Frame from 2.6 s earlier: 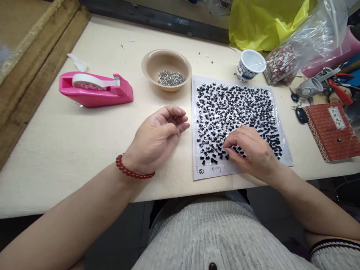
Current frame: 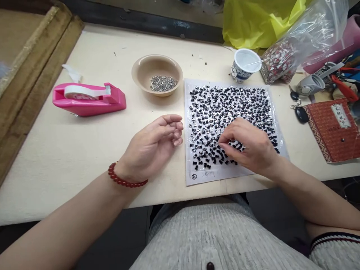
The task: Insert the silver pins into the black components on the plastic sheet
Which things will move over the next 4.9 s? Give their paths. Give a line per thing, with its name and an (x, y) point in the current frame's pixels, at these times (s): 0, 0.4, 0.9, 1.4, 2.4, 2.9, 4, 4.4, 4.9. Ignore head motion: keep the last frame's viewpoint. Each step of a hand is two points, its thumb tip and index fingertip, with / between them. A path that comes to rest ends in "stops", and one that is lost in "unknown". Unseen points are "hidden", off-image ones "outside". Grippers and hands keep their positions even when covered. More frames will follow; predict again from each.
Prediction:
plastic sheet with black components: (232, 128) (232, 128) (232, 128) (232, 128) (226, 124) (226, 115) stops
left hand: (179, 129)/(183, 121) (181, 116)/(189, 108) (185, 111)/(190, 111) (188, 114)/(194, 117) (177, 110)/(176, 107) (173, 107)/(172, 101) (212, 123)/(226, 122) (217, 126)/(218, 132) (218, 126)/(213, 135)
right hand: (223, 141)/(222, 147) (219, 146)/(219, 152) (216, 147)/(217, 152) (222, 147)/(221, 149) (277, 108)/(272, 104) (279, 103)/(276, 98) (215, 132)/(214, 135) (219, 128)/(220, 133) (218, 132)/(222, 133)

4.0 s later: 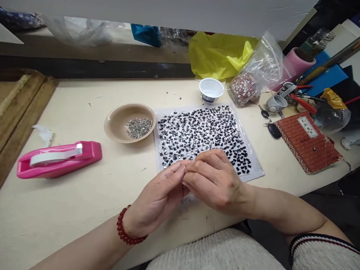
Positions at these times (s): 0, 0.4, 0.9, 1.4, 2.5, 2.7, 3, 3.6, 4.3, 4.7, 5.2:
left hand: (187, 167)/(200, 166) (190, 175)/(193, 177) (190, 176)/(188, 183) (190, 177)/(189, 180) (164, 168)/(166, 163) (167, 172)/(167, 164) (167, 173)/(168, 177) (179, 185)/(179, 191) (166, 176)/(168, 165) (164, 167)/(167, 158) (162, 167)/(164, 173)
right hand: (189, 179)/(190, 181) (191, 177)/(194, 180) (189, 185)/(193, 184) (194, 180)/(195, 183) (196, 170)/(199, 174) (196, 170)/(199, 175) (195, 170)/(199, 175) (190, 185)/(190, 183) (199, 169)/(199, 175) (198, 167)/(200, 171) (196, 167)/(200, 171)

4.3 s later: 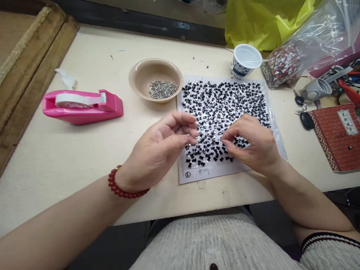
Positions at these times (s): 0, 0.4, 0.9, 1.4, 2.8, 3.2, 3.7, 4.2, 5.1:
few silver pins: hidden hidden hidden hidden hidden hidden (175, 136) (185, 135) (185, 137)
left hand: (194, 136)/(200, 123) (190, 128)/(197, 117) (196, 122)/(194, 131) (200, 133)/(202, 132) (176, 119)/(184, 106) (182, 123)/(188, 109) (183, 121)/(192, 111) (174, 108)/(205, 115) (173, 107)/(208, 114)
right hand: (226, 139)/(225, 145) (221, 139)/(221, 145) (219, 140)/(221, 145) (220, 140)/(222, 142) (225, 137)/(225, 143) (223, 138)/(224, 144) (222, 138)/(223, 143) (218, 147)/(219, 149) (194, 140)/(195, 142)

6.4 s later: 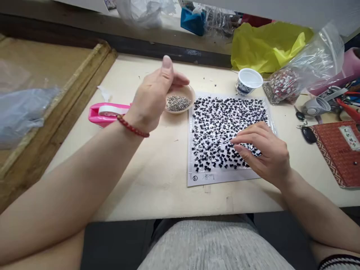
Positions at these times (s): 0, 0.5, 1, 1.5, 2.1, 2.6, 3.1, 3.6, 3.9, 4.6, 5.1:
handful of silver pins: hidden hidden hidden (182, 102) (177, 94) (167, 82) (161, 78) (164, 111) (168, 117) (178, 137) (223, 144)
left hand: (171, 61)/(188, 85) (179, 104)/(193, 99) (182, 104)/(190, 102) (183, 109)/(187, 101) (178, 97)/(183, 96) (166, 74)/(169, 72) (166, 73)/(163, 67) (171, 101)/(175, 93) (177, 116)/(172, 131) (200, 141)/(194, 146) (257, 143)/(246, 150)
right hand: (235, 146)/(233, 145) (249, 140)/(247, 142) (253, 139)/(252, 141) (251, 140)/(250, 141) (250, 140)/(249, 142) (249, 142)/(248, 143) (247, 142)/(247, 143) (245, 142)/(246, 143) (241, 147)/(241, 150) (243, 148)/(243, 151) (236, 148)/(237, 150)

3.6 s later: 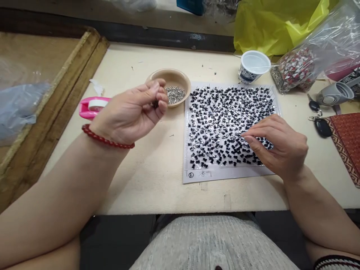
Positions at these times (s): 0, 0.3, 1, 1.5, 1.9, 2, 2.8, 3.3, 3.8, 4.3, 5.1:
handful of silver pins: (154, 103) (158, 111) (169, 133) (216, 141) (213, 139) (214, 139) hidden hidden (199, 163) (193, 155) (183, 143)
left hand: (161, 92)/(164, 82) (168, 109)/(163, 126) (193, 137)/(188, 142) (256, 140)/(243, 148) (251, 139)/(237, 146) (247, 137)/(236, 146) (203, 130)/(206, 130) (206, 131)/(199, 150) (224, 176)/(211, 177) (211, 141)/(217, 156) (194, 121)/(191, 142)
right hand: (246, 138)/(245, 139) (239, 143)/(239, 146) (241, 144)/(241, 148) (233, 145)/(234, 147) (244, 142)/(246, 146) (245, 141)/(244, 146) (228, 134)/(227, 137) (226, 134)/(226, 137) (219, 164)/(214, 161) (228, 148)/(231, 151) (234, 133)/(234, 138)

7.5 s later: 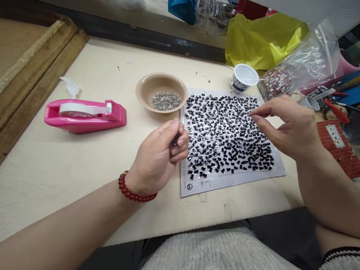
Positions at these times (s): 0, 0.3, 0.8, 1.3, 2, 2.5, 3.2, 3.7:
left hand: (179, 121)/(182, 135) (185, 124)/(184, 136) stops
right hand: (254, 119)/(250, 120) (218, 130)/(218, 134) (209, 130)/(211, 134) stops

